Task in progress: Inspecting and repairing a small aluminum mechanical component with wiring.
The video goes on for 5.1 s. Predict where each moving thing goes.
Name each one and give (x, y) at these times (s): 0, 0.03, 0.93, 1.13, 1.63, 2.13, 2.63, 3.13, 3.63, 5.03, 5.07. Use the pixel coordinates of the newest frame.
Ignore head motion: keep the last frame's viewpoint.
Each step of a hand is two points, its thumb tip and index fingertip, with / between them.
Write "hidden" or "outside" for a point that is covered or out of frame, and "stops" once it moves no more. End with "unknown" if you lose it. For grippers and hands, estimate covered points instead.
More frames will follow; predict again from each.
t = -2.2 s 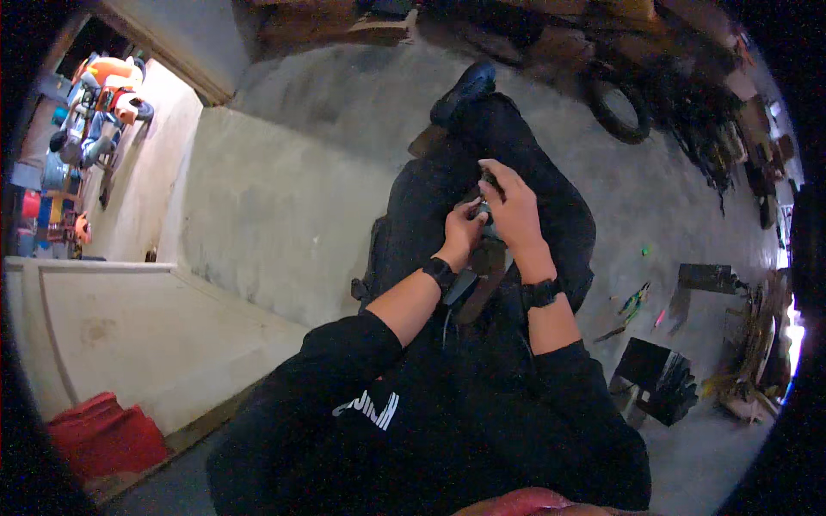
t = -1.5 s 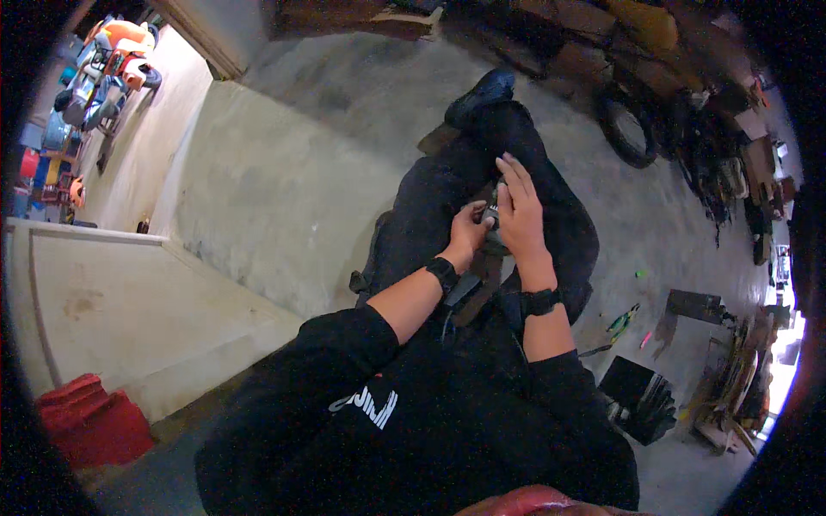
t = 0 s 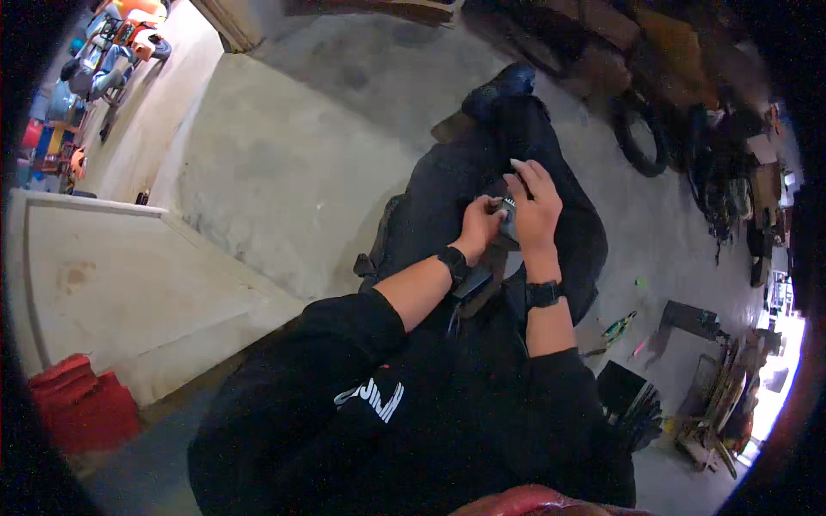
green-handled screwdriver: hidden hidden hidden hidden (509, 185) (526, 188) (518, 187) (521, 185) hidden (562, 206) (564, 209)
right hand: (518, 182)/(520, 163) (520, 180)/(521, 161) (524, 181)/(528, 159) (531, 176)/(541, 158) (508, 188)/(512, 167) (530, 185)/(535, 163) (518, 184)/(526, 160) (519, 185)/(527, 161) (522, 179)/(524, 157) (598, 201)/(599, 194) (600, 203)/(600, 195)

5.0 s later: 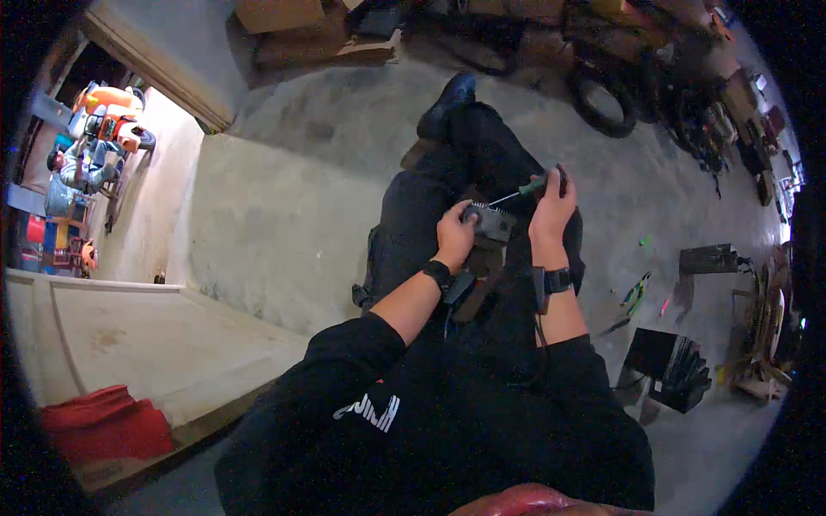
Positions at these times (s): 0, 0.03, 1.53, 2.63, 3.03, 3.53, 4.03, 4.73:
green-handled screwdriver: (525, 190) (528, 192) (571, 268) (541, 270) (530, 270) (522, 273) (518, 275) (532, 267)
left hand: (475, 216)/(469, 200) (475, 216)/(469, 200) (468, 216)/(468, 199) (474, 218)/(476, 199) (472, 218)/(473, 199) (476, 221)/(489, 197) (506, 238)/(502, 208) (515, 247)/(507, 216)
right hand: (556, 173)/(557, 167) (558, 174)/(558, 168) (563, 227)/(560, 229) (506, 251)/(510, 247) (535, 232)/(532, 231) (519, 236)/(520, 239) (514, 239)/(514, 240) (519, 236)/(522, 236)

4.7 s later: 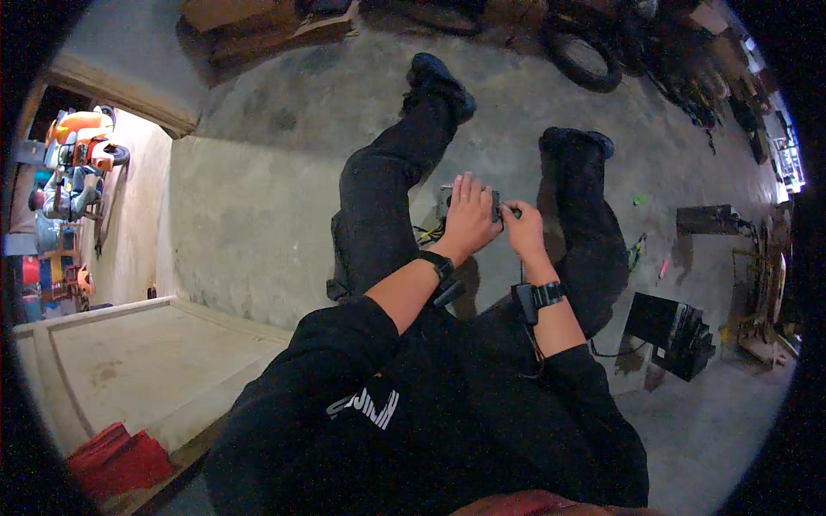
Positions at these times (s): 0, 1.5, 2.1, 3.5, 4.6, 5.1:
green-handled screwdriver: (519, 239) (511, 220) (503, 217) (526, 204) (522, 206) (513, 209)
right hand: (502, 207)/(505, 206) (508, 191)/(509, 212) (502, 195)/(508, 212) (526, 198)/(536, 186) (519, 214)/(516, 189) (510, 217)/(504, 196)

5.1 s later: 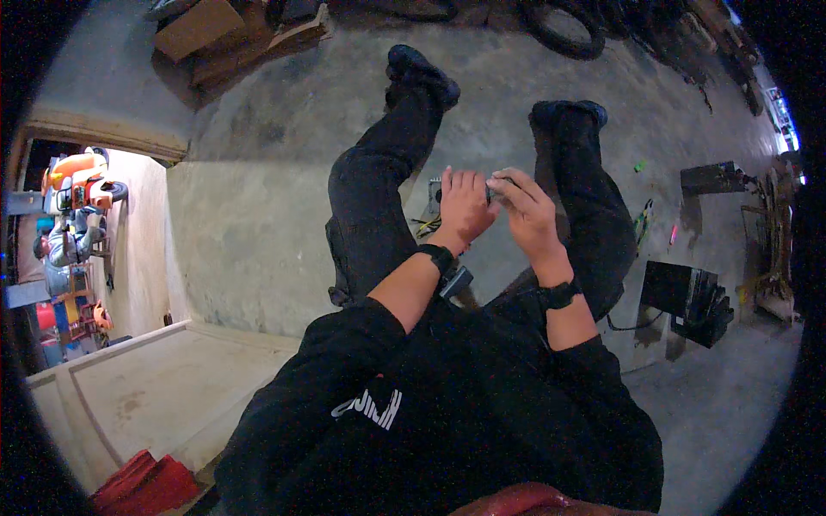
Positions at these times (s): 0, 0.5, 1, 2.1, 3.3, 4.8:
finned aluminum controller box with wires: (458, 192) (455, 195) (453, 196) (442, 195) (466, 186) (468, 190)
green-handled screwdriver: (505, 193) (549, 179) (504, 193) hidden (523, 186) (514, 193)
left hand: (492, 202)/(482, 180) (492, 200)/(478, 176) (486, 197)/(478, 178) (473, 210)/(472, 170) (492, 206)/(497, 177) (496, 210)/(498, 177)
right hand: (503, 202)/(494, 182) (559, 166)/(575, 151) (487, 198)/(497, 193) (502, 218)/(503, 212) (520, 182)/(542, 159) (516, 196)/(507, 177)

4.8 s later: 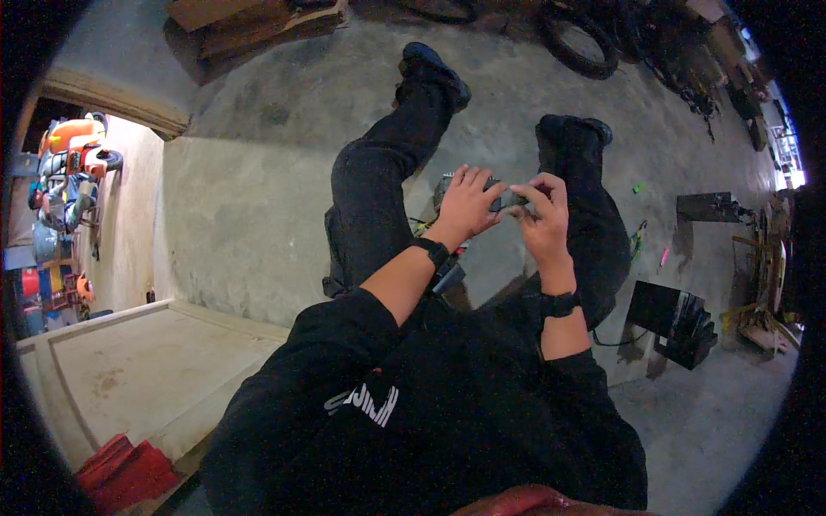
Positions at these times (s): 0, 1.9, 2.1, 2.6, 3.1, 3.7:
right hand: (521, 204)/(516, 183) (522, 199)/(525, 180) (534, 192)/(537, 175) (505, 201)/(516, 199) (499, 209)/(508, 207) (500, 210)/(507, 204)

